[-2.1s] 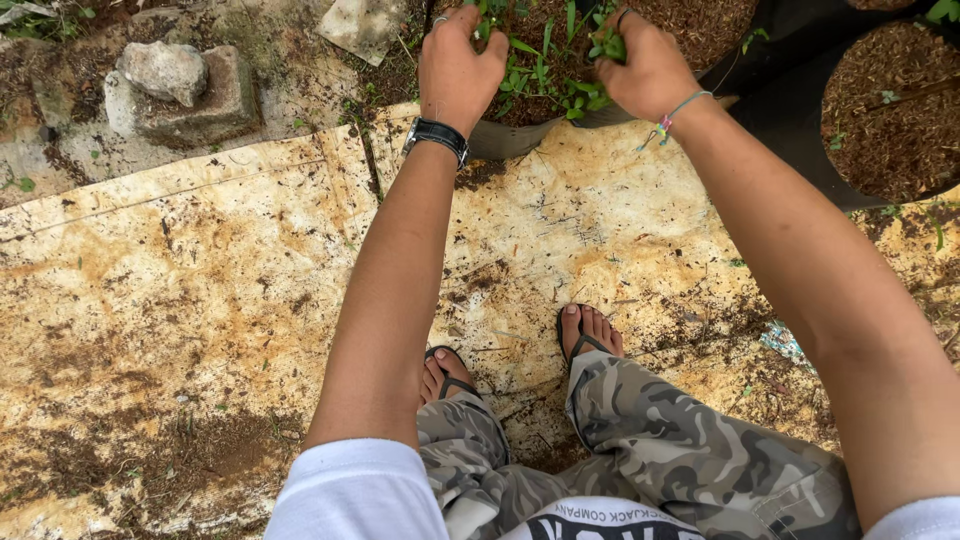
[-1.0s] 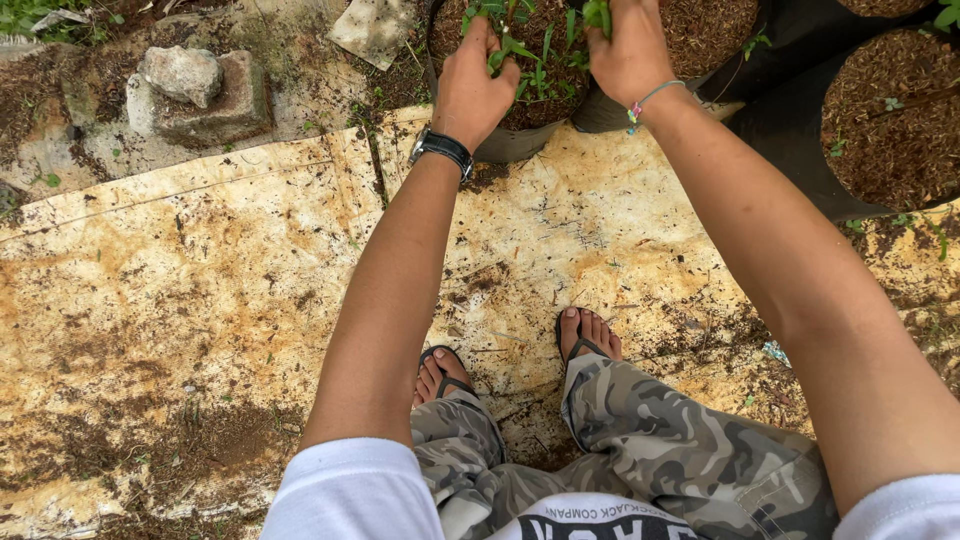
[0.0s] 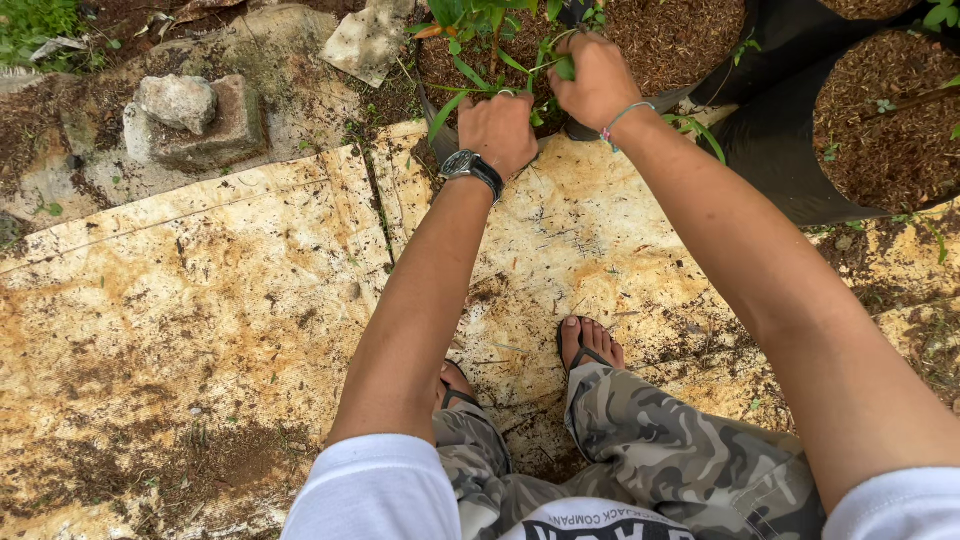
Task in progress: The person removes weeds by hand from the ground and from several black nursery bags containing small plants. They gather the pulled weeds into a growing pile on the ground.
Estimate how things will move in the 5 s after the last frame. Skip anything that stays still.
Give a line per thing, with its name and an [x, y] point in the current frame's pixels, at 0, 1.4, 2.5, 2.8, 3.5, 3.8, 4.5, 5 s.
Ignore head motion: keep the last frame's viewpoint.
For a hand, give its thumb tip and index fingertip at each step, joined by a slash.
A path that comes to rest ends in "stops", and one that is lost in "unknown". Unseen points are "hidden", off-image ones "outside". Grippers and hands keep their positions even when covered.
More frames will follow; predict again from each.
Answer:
bunch of leafy green weeds: [534, 114] [526, 103] hidden hidden hidden hidden [434, 46] [338, 17]
handful of green weeds: [561, 64] [567, 92] [608, 46] [655, 45] [569, 71] [527, 66] [600, 61] [594, 34]
left hand: [520, 132]/[526, 107] [516, 116]/[499, 115] [468, 14]/[451, 4] [493, 0]/[478, 7] [473, 18]/[461, 31] [464, 50]/[450, 33] [467, 56]/[455, 53] [368, 10]/[384, 24]
right hand: [554, 71]/[565, 54] [558, 93]/[566, 83] [606, 61]/[614, 59] [650, 50]/[644, 48] [568, 77]/[572, 68] [521, 74]/[527, 59] [594, 71]/[602, 58] [592, 43]/[595, 1]

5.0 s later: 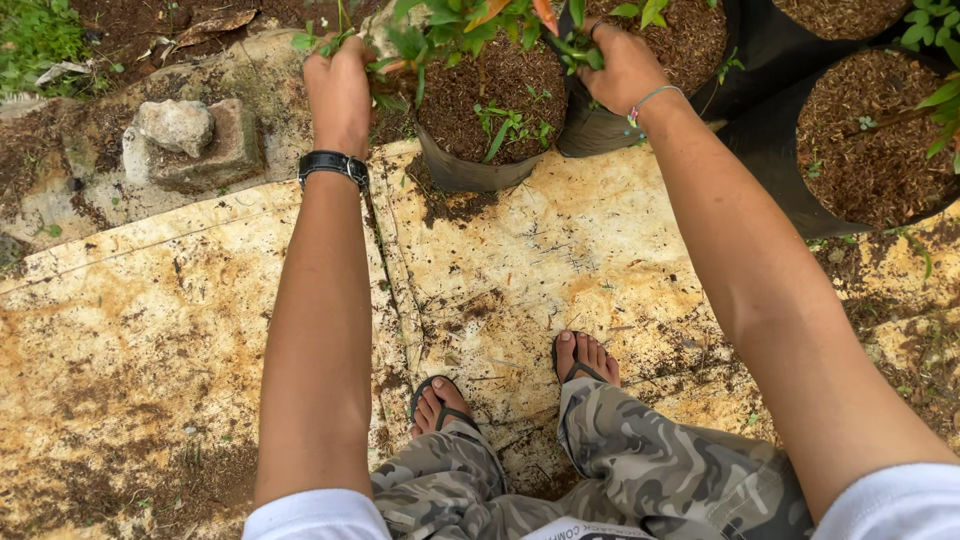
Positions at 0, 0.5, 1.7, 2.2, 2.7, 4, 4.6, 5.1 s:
bunch of leafy green weeds: [330, 45] [345, 63] [422, 57] [454, 62] [473, 59] [507, 76] [477, 137] [445, 130]
handful of green weeds: [582, 56] [612, 37] [671, 55] [651, 77] [663, 97] [548, 79] hidden hidden
left hand: [360, 38]/[375, 51] [361, 61]/[387, 79] [440, 73]/[453, 91] [466, 80]/[476, 97] [486, 75]/[498, 88] [521, 65]/[531, 60] [472, 81]/[465, 81] [443, 83]/[431, 97]
right hand: [580, 64]/[581, 24] [598, 41]/[599, 29] [636, 48]/[652, 38] [656, 27]/[667, 30] [668, 32]/[675, 35] [546, 93]/[550, 84] [515, 123]/[559, 50] [554, 94]/[594, 57]

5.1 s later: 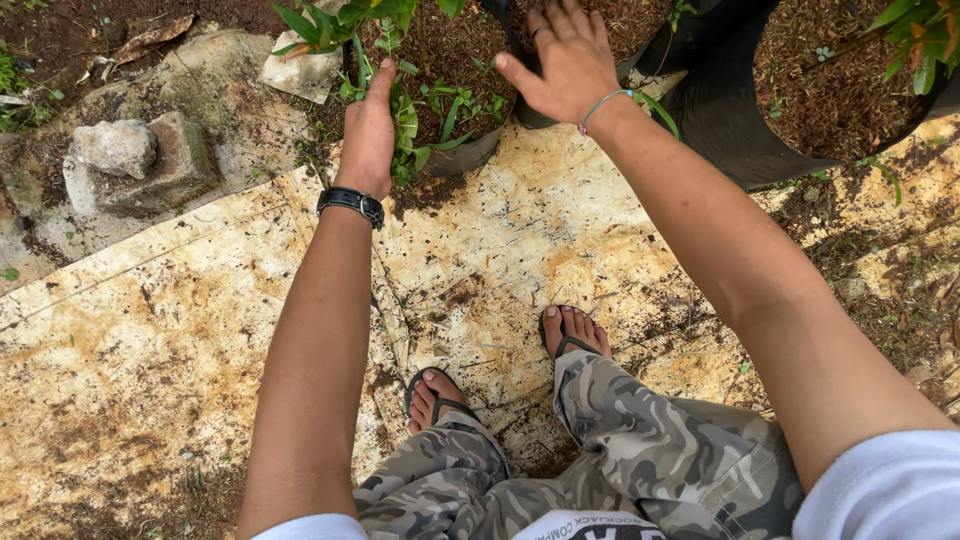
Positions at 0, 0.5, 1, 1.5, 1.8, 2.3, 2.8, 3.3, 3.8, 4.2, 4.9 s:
bunch of leafy green weeds: [399, 114] [375, 117] [379, 95] [450, 94] [439, 92] [469, 96] [491, 115] [483, 101] [342, 98] [361, 94] [389, 95]
small weed sprigs: [462, 105] [462, 105] [462, 105] [464, 81] [465, 65] [493, 56] [491, 48] [505, 30] [494, 55] [485, 74] [498, 31]
left hand: [387, 64]/[381, 82] [373, 61]/[368, 121] [404, 118]/[393, 115] [447, 122]/[431, 106] [447, 118]/[427, 115] [466, 121]/[453, 104] [472, 140]/[484, 86] [467, 126]/[459, 117] [361, 111]/[352, 126] [380, 115]/[366, 121] [408, 121]/[391, 128]
right hand: [506, 62]/[543, 18] [502, 49]/[523, 12] [478, 88]/[478, 86] [507, 78]/[509, 71] [474, 85]/[479, 78] [500, 64]/[505, 55] [502, 56]/[502, 60] [522, 30]/[522, 37] [474, 94]/[474, 81] [488, 79]/[490, 71] [498, 43]/[498, 45]

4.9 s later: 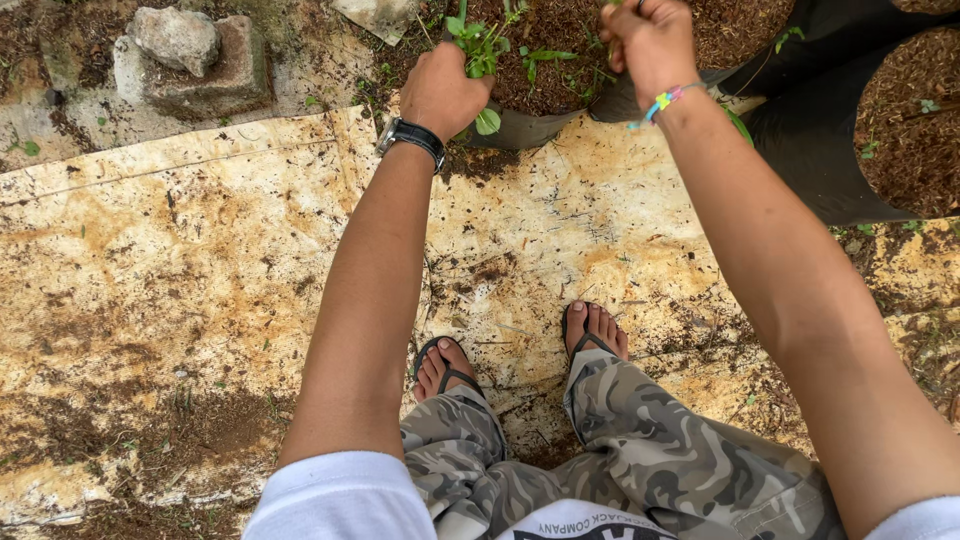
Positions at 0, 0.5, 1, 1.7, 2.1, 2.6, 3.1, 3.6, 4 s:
bunch of leafy green weeds: [478, 51] [470, 54] [458, 46] [458, 41] [414, 52] [355, 106] [349, 105] [400, 99] [432, 93]
small weed sprigs: [610, 9] [529, 50] [586, 11] [549, 37] [482, 27] hidden hidden hidden hidden
left hand: [492, 82]/[470, 86] [479, 84]/[460, 88] [469, 76]/[454, 77] [473, 64]/[454, 71] [431, 27]/[419, 43] [353, 58]/[364, 77] [355, 78]/[358, 93] [408, 59]/[406, 87] [455, 69]/[442, 86]
right hand: [600, 23]/[598, 26] [532, 75]/[544, 44] [578, 18]/[581, 32] [552, 42]/[554, 37] [489, 43]/[491, 27] [435, 79]/[420, 35] [473, 28]/outside [459, 40]/[468, 29] [519, 79]/[513, 66]

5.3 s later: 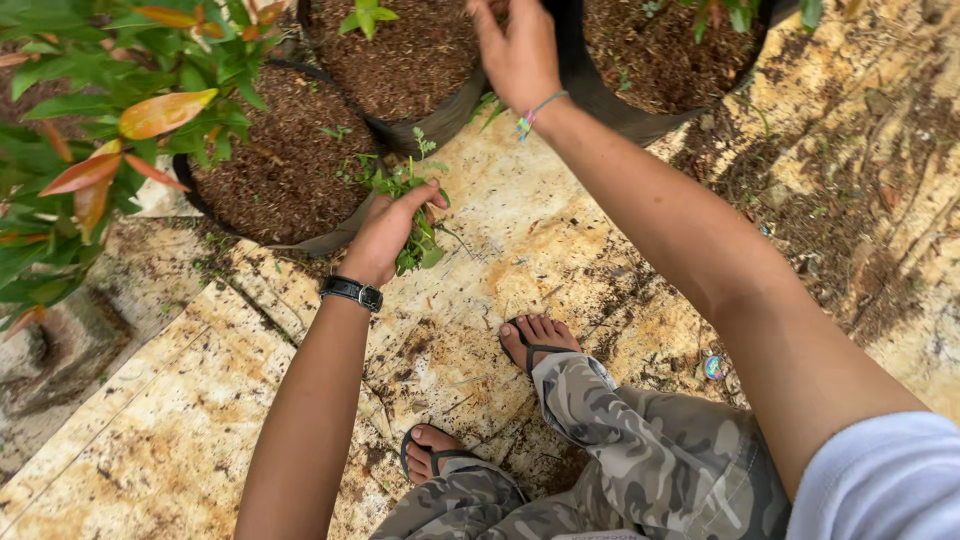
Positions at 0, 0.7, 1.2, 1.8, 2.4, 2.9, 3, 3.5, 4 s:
bunch of leafy green weeds: [408, 210] [439, 180] [454, 179] [444, 204] [408, 264] [413, 262] [411, 261] [417, 248] [375, 207]
long-bladed grass weed: [494, 105] [494, 105] [494, 105] [494, 105] [538, 72] [550, 56] [542, 47] [513, 143] hidden
left hand: [429, 180]/[438, 200] [457, 153]/[448, 166] [470, 146]/[472, 177] [450, 176]/[450, 200] [407, 229]/[411, 257] [413, 228]/[416, 255] [411, 228]/[413, 257] [416, 224]/[420, 241] [336, 174]/[382, 200]
right hand: [477, 6]/[487, 11] [622, 59]/[635, 51] [620, 43]/[622, 47] [506, 165]/[503, 156] [507, 120]/[503, 95] [509, 109]/[514, 91] [508, 109]/[514, 97] [477, 176]/[478, 178] [326, 163]/[320, 177]

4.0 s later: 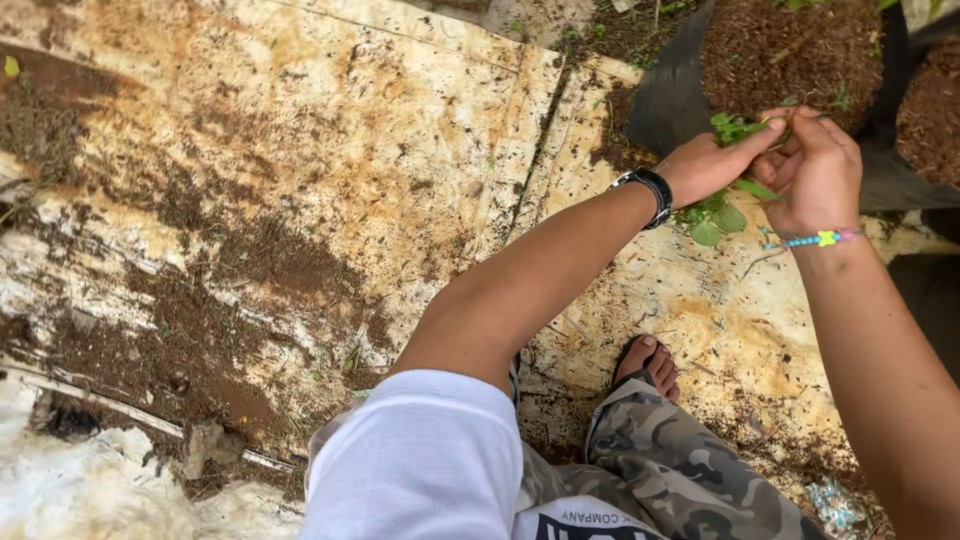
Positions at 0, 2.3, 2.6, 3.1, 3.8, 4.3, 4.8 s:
bunch of leafy green weeds: [723, 177] outside outside stops
left hand: [777, 131]/[740, 182] outside outside outside outside outside [314, 500]/[263, 514]

